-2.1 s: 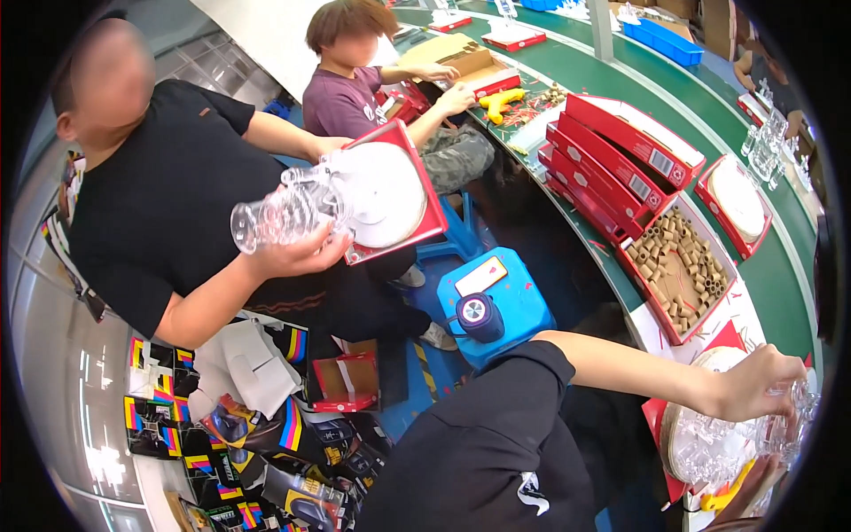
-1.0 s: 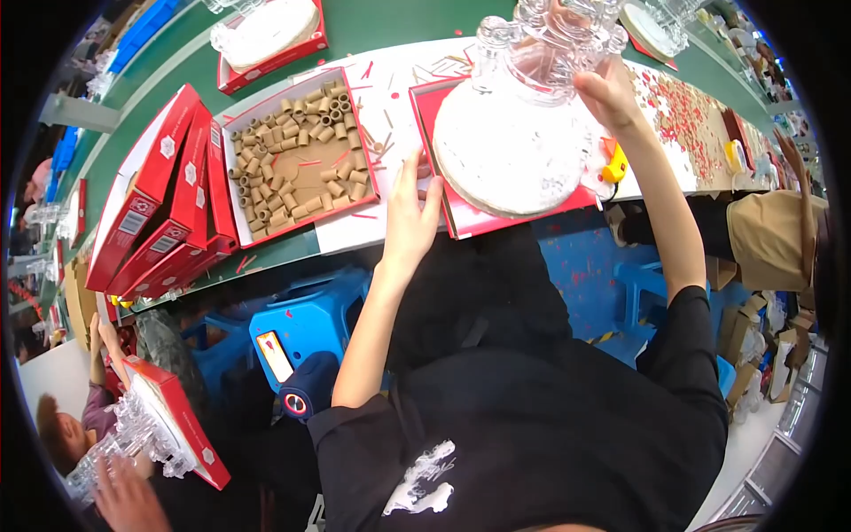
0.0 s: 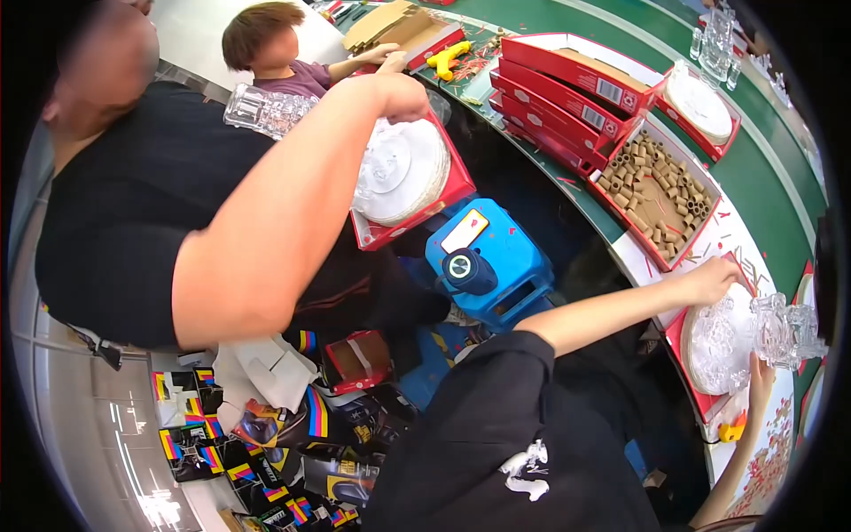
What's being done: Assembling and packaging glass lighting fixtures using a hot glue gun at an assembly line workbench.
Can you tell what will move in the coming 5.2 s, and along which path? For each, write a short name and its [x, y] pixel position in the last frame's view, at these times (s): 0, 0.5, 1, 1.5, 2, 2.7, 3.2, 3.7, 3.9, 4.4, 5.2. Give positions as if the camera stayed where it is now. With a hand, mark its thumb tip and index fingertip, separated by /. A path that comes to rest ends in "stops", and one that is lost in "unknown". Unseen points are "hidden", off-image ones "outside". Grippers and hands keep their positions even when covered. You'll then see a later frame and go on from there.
clear glass fixture on round white base: [747, 339] [746, 363] [746, 374] [749, 402] [744, 374] [738, 390] [732, 366] [737, 389] [741, 367] [747, 367] [741, 375]
red cardboard tray: [694, 348] [698, 354] [685, 324] [647, 210] [697, 313] [710, 335] [715, 288] [700, 344] [697, 335] stops
left hand: [727, 284]/[731, 278] [731, 327]/[730, 311] [699, 310]/[701, 295] [379, 161]/[383, 154] [708, 306]/[710, 302] [723, 328]/[729, 319] [713, 284]/[718, 288] [720, 330]/[713, 321] [719, 320]/[717, 309] [721, 322]/[723, 311] [723, 329]/[724, 317]
right hand: [756, 355]/[759, 346] [745, 365]/[756, 352] [746, 360]/[749, 349] [774, 376]/[764, 362] [784, 371]/[770, 351] [776, 389]/[771, 368] [727, 356]/[745, 342] [743, 377]/[754, 359] [737, 368]/[746, 360] [741, 365]/[749, 358] [743, 369]/[757, 348]

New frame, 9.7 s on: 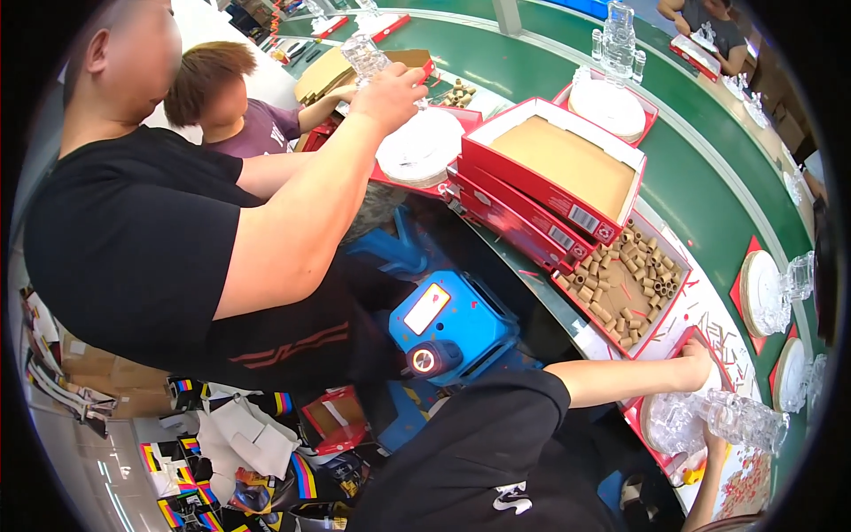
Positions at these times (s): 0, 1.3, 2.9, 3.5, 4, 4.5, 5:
clear glass fixture on round white base: [702, 419] [693, 399] [671, 447] [721, 376] [720, 358] stops
red cardboard tray: [665, 412] [674, 390] [620, 420] [681, 368] stops
yellow hot glue gun: [694, 473] [694, 473] [694, 473] [694, 473] [694, 473] [716, 456] [744, 496]
left hand: [687, 378]/[690, 359] [629, 407]/[629, 404] [629, 365]/[650, 383] [614, 328]/[622, 325] [634, 311]/[636, 303] [630, 361]/[638, 350] [629, 360]/[639, 346]
right hand: [706, 412]/[721, 390] [673, 464]/[684, 453] [701, 523]/[752, 454] [756, 377]/[775, 348] [731, 452]/[730, 459] [708, 458]/[699, 465] [719, 505]/[738, 481]

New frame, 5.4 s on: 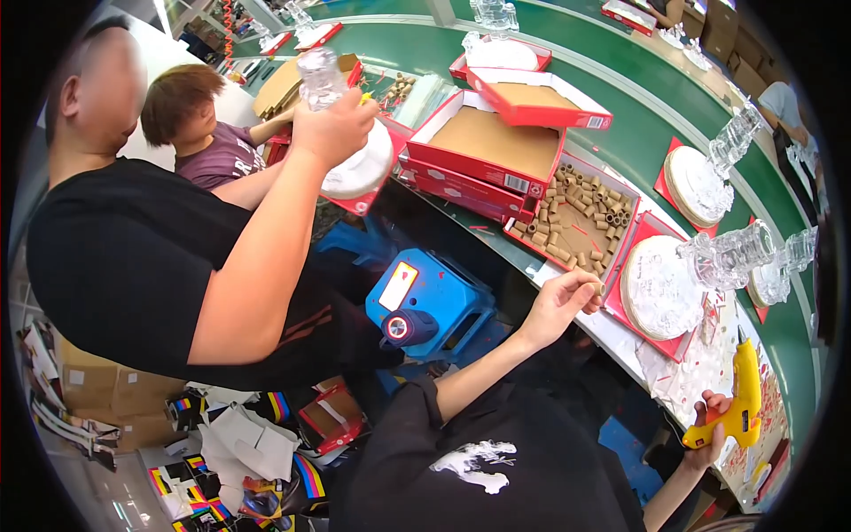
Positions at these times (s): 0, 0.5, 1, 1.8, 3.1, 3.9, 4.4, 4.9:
yellow hot glue gun: [739, 402] [773, 364] [727, 378] [729, 369] [717, 383] stops
small brown cardboard tube: [594, 290] [602, 303] [624, 313] [621, 319] [639, 352] [681, 364] hidden hidden
left hand: [592, 288]/[601, 285] [599, 308]/[604, 295] [623, 316]/[626, 300] [617, 326]/[625, 305] [636, 357]/[642, 342] [683, 386]/[692, 373] [677, 360]/[679, 354] [673, 361]/[675, 355]
right hand: [717, 427]/[721, 405] [694, 428]/[700, 398] [662, 421]/[660, 416] [663, 414]/[661, 413] [706, 392]/[700, 397] [691, 407]/[691, 390] [707, 397]/[707, 381] [701, 380]/[697, 367]

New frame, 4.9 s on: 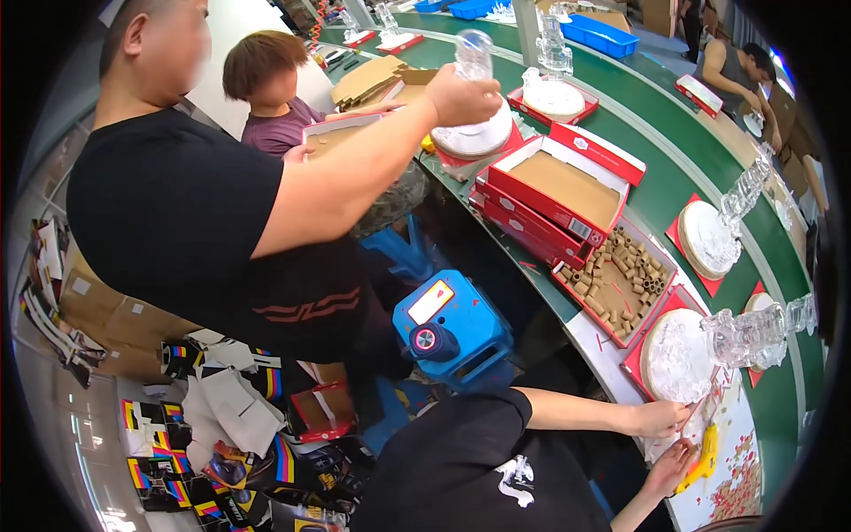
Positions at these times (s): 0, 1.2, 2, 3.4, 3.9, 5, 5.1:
yellow hot glue gun: [705, 456] [705, 456] [705, 456] [695, 477] [684, 476] stops
left hand: [672, 429]/[675, 424] [660, 419]/[670, 411] [659, 421]/[672, 409] [665, 413]/[669, 408] stops
right hand: [692, 454]/[692, 441] [667, 432]/[679, 424] [671, 433]/[679, 426] [676, 493]/[679, 473] [659, 492]/[667, 476] stops

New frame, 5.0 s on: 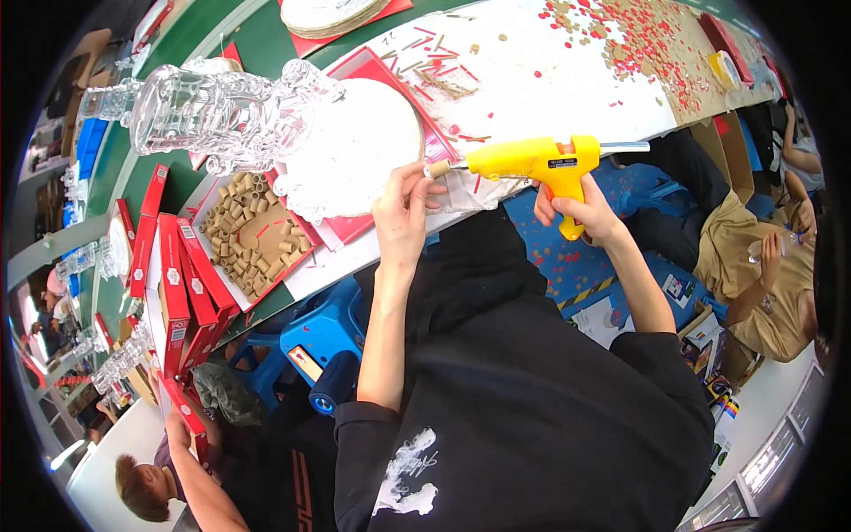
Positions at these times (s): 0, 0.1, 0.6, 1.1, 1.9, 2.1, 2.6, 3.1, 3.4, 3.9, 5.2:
clear glass fixture on round white base: [303, 133] [303, 133] [303, 133] [303, 133] [303, 133] [303, 133] [303, 133] [307, 144] [340, 86] outside hidden
red cardboard tray: [362, 150] [362, 150] [362, 150] [362, 150] [362, 150] [362, 150] [362, 150] [360, 163] [353, 137] outside hidden
red cardboard tray: [148, 229] [148, 229] [148, 229] [148, 229] [148, 229] [148, 229] [148, 229] [148, 229] [148, 229] [148, 229] [345, 141]
yellow hot glue gun: [545, 164] [544, 164] [542, 167] [538, 170] [547, 131] [537, 111] [531, 84] [545, 95] stops
left hand: [427, 177]/[424, 166] [428, 177]/[425, 166] [429, 178]/[425, 167] [428, 173]/[423, 164] [438, 160]/[431, 161] [439, 160]/[433, 158] [442, 160]/[439, 162] [455, 212]/[447, 196] outside/[294, 490] outside/[91, 493] [481, 201]/[462, 164]
right hand: [553, 205]/[537, 181] [554, 203]/[536, 182] [550, 208]/[536, 186] [544, 208]/[538, 186] [550, 163]/[542, 147] [540, 146]/[529, 131] [547, 90]/[544, 95] [249, 111]/[232, 51] outside unknown

